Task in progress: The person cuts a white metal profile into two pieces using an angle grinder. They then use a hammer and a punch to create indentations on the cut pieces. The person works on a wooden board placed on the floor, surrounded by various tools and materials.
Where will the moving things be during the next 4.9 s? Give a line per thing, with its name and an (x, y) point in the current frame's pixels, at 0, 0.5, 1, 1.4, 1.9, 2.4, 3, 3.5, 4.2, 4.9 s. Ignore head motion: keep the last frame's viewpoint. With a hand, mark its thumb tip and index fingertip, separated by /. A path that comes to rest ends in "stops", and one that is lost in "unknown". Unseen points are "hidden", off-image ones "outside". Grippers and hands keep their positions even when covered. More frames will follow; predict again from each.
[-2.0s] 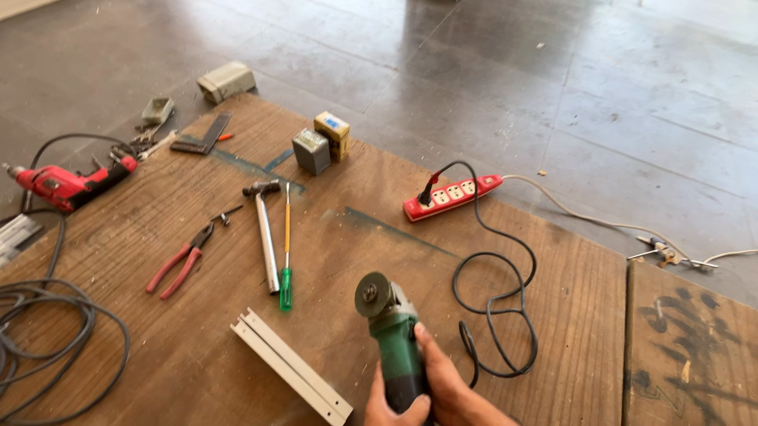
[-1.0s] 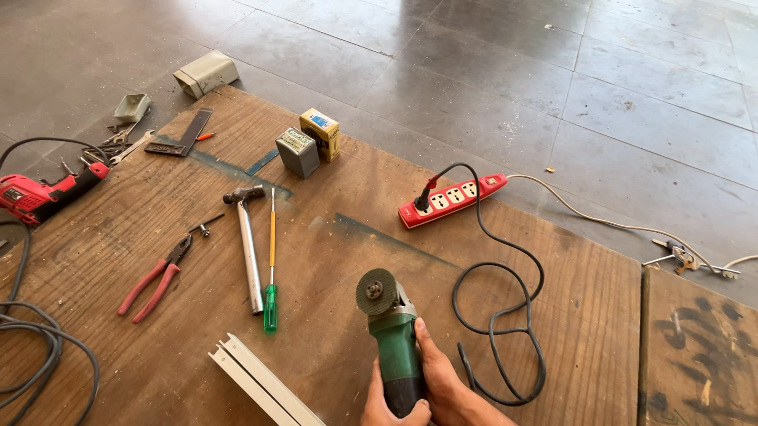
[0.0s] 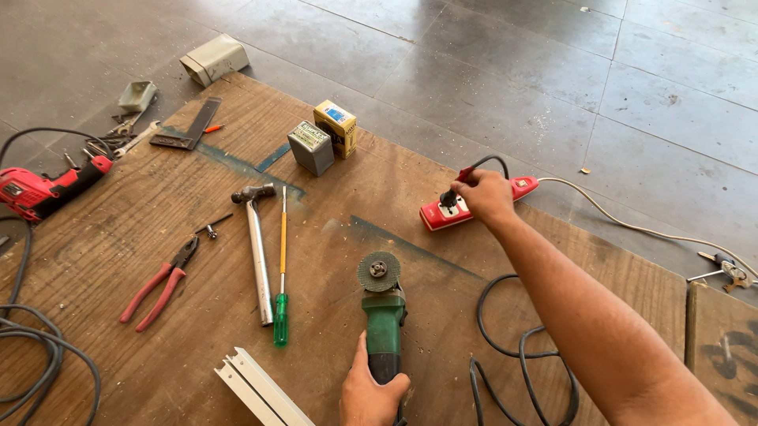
green and black angle grinder: (383, 325) (383, 326) (383, 325) (382, 323) (381, 326) (406, 376) outside (482, 425) outside outside
black power plug: (449, 198) (468, 195) (468, 195) (466, 199) (468, 207) stops
white metal profile (slotted): (272, 388) (272, 388) (272, 388) (272, 388) (272, 388) (272, 388) (272, 388) (272, 388) (314, 408) (335, 424)
white metal profile: (252, 395) (252, 395) (252, 395) (252, 395) (252, 395) (252, 395) (252, 395) (252, 395) (299, 415) outside
left hand: (401, 380)/(360, 331) (402, 380)/(360, 332) (402, 378)/(360, 332) (403, 372)/(360, 329) (403, 375)/(366, 333) outside/(397, 374) outside/(397, 420) outside/(281, 384) outside outside
right hand: (454, 185)/(463, 182) (475, 181)/(480, 178) (476, 182)/(481, 179) (471, 187)/(478, 182) (474, 211)/(481, 202) (430, 356)/(395, 377) (421, 424)/outside (481, 424)/(456, 412) outside outside

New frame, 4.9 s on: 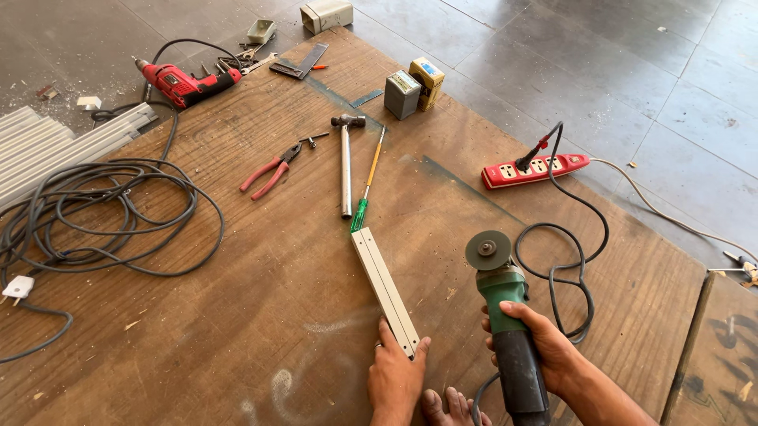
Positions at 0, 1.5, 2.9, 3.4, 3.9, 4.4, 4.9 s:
green and black angle grinder: (507, 314) (437, 286) (431, 292) stops
white metal profile (slotted): (391, 289) (389, 264) stops
white metal profile: (380, 293) (376, 267) stops
left hand: (426, 339)/(376, 321) (405, 332)/(404, 302) stops
right hand: (504, 304)/(486, 312) (415, 287)/(429, 291) (409, 292)/(429, 302) stops

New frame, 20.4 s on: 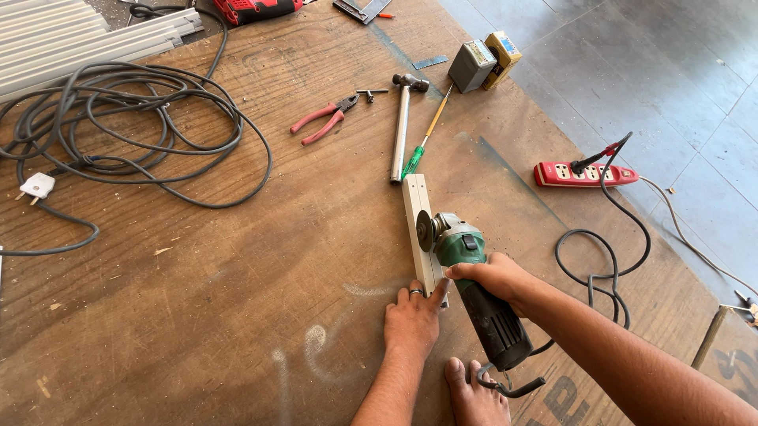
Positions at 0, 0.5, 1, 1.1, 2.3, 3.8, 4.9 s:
green and black angle grinder: (473, 275) (496, 275) (515, 282) (514, 282) (495, 277) (490, 279) (491, 285)
white metal profile (slotted): (431, 243) (424, 242) (361, 228) (365, 226) (396, 259) stops
white metal profile: (418, 243) (410, 243) (349, 218) stops
left hand: (440, 311)/(444, 275) (415, 309)/(432, 283) (292, 277)/(318, 254) (309, 269)/(316, 245) (381, 276)/(375, 259) (377, 273)/(374, 258) (390, 271)/(383, 258)
right hand: (450, 273)/(465, 284) (478, 271)/(489, 283) (498, 272)/(501, 290) (498, 273)/(499, 291) (478, 280)/(485, 271) (469, 282)/(481, 272) (472, 285)/(480, 281)

